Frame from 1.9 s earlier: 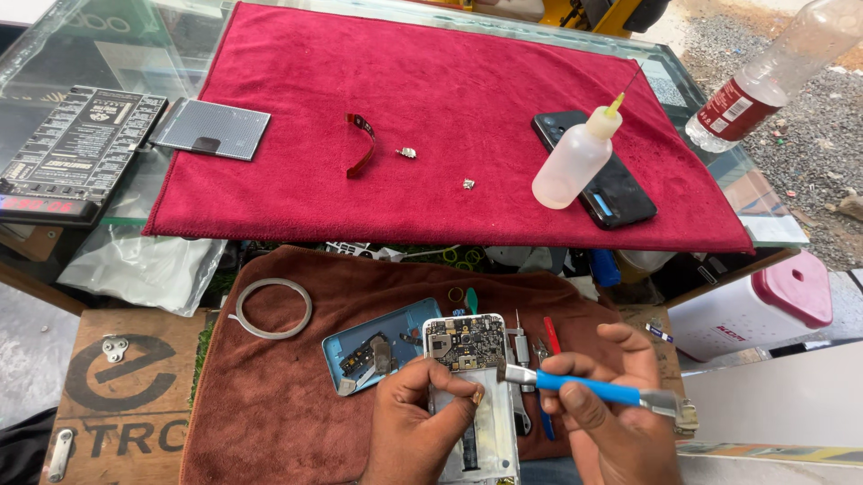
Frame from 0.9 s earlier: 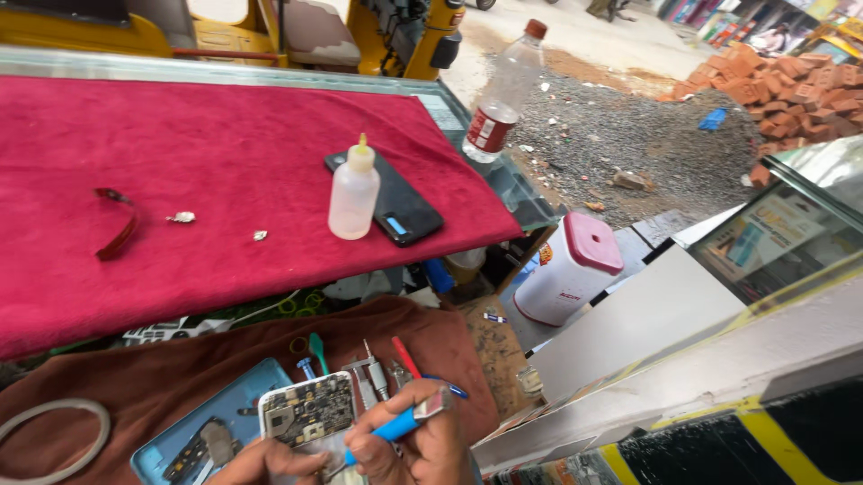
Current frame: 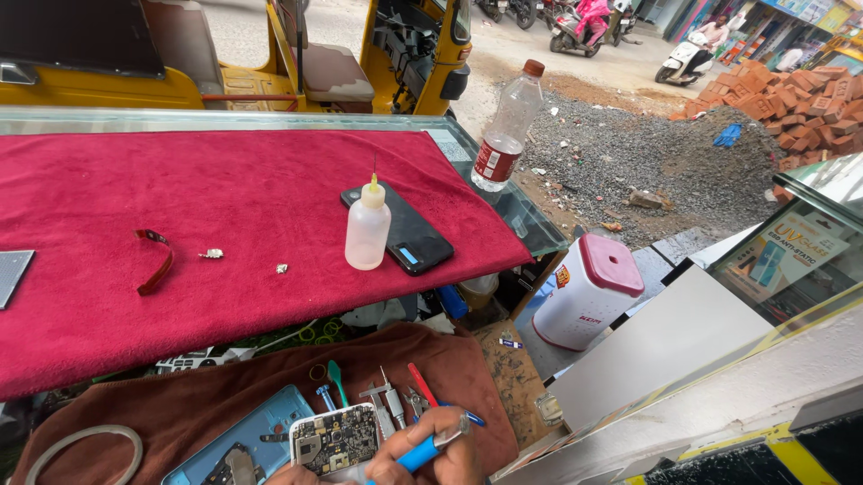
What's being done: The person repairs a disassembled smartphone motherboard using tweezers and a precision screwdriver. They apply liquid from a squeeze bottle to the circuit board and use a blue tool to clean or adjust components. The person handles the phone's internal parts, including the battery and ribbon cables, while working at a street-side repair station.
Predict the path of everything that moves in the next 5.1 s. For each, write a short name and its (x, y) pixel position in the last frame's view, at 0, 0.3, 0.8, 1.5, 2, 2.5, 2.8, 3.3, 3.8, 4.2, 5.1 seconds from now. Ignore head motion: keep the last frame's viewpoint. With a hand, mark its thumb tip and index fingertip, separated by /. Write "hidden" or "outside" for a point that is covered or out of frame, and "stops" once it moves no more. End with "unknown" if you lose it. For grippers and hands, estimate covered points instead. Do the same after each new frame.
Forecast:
blue-handled metal blade tool: (419, 454) (419, 443) (422, 441) (423, 443) (427, 445) (425, 444) (423, 446) (421, 434) (421, 439) (452, 411) outside
opened white smartphone with exposed motherboard: (343, 463) (344, 464) (345, 465) (354, 468) (355, 470) (351, 469) (353, 484) outside outside (343, 470) (364, 478)
left hand: (343, 479)/(343, 471) (347, 478)/(348, 468) (346, 477)/(349, 466) outside/(347, 480) outside (350, 483)/(344, 483) (354, 483)/outside (356, 478)/(349, 480) (353, 479)/(345, 483) (346, 472)/(337, 474) outside/(355, 441)
right hand: (385, 452)/(419, 422) (387, 450)/(421, 423) (391, 446)/(424, 421) (394, 448)/(427, 422) (396, 445)/(427, 424) (396, 442)/(425, 421) (398, 444)/(426, 417) (398, 439)/(425, 410) (399, 443)/(428, 416) (442, 393)/(443, 383) outside/(362, 477)

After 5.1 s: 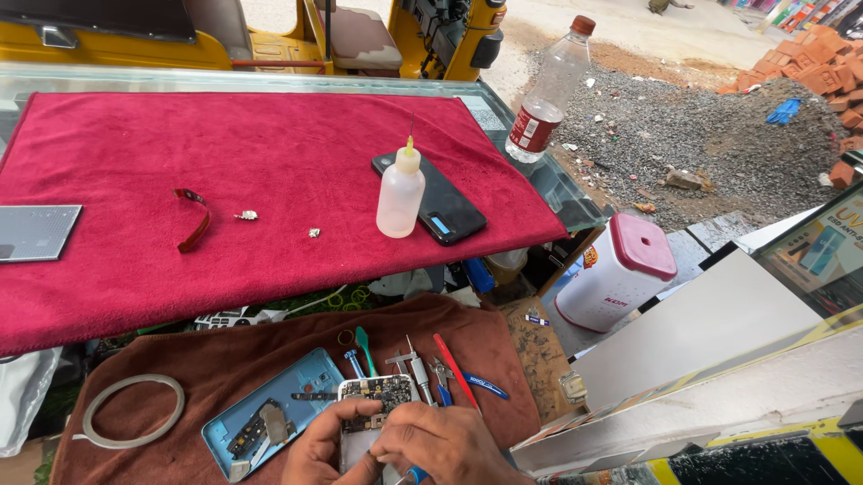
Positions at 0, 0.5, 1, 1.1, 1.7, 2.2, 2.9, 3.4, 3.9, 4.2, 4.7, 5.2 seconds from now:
blue-handled metal blade tool: (418, 474) (396, 447) (391, 301) (368, 222) (300, 199) stops
opened white smartphone with exposed motherboard: (383, 445) (381, 450) (366, 437) (368, 431) (355, 420) (359, 426) (365, 420) (373, 424) (376, 429) (374, 431) (375, 436) (376, 440)
left hand: (379, 454)/(375, 408) (386, 445)/(350, 368) (356, 407)/(354, 369) (359, 409)/(358, 367) (319, 405)/(317, 352) (302, 413)/(317, 350) (322, 410)/(335, 353) (320, 406)/(343, 360) (330, 413)/(348, 360) (337, 413)/(347, 361) (339, 411)/(334, 353) (345, 416)/(340, 356)
right hand: (387, 459)/(384, 443) (366, 443)/(399, 431) (388, 333)/(385, 304) (376, 280)/(381, 234) (384, 405)/(387, 342) (385, 424)/(393, 361) (373, 417)/(371, 392) (383, 409)/(381, 364) (374, 416)/(382, 365) (372, 419)/(383, 367) (372, 423)/(385, 370) (373, 428)/(387, 371)

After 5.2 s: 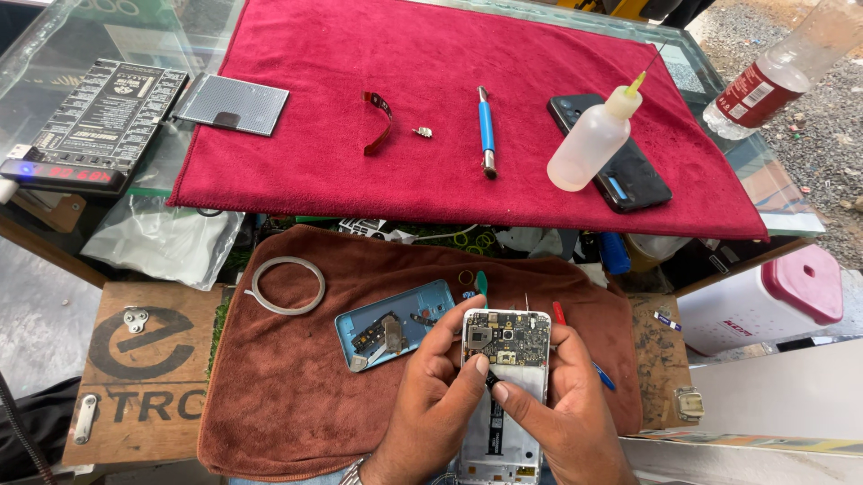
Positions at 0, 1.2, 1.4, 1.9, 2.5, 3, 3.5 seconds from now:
opened white smartphone with exposed motherboard: (503, 396) (381, 313) (299, 293) (290, 289) (400, 337) (414, 333) (452, 360)
curved reddish-brown ribbon cable: (386, 124) (386, 124) (386, 124) (386, 124) (381, 107) (462, 337) (485, 345)
left hand: (483, 364)/(483, 302) (380, 299)/(330, 237) (285, 270)/(245, 222) (239, 253)/(231, 212) (362, 281)/(343, 231) (436, 308)/(422, 276) (471, 337)/(472, 341)
right hand: (500, 383)/(519, 331) (450, 350)/(451, 329) (437, 332)/(438, 318) (397, 330)/(399, 305) (386, 139)/(387, 132) (483, 353)/(475, 338) (496, 366)/(491, 359)

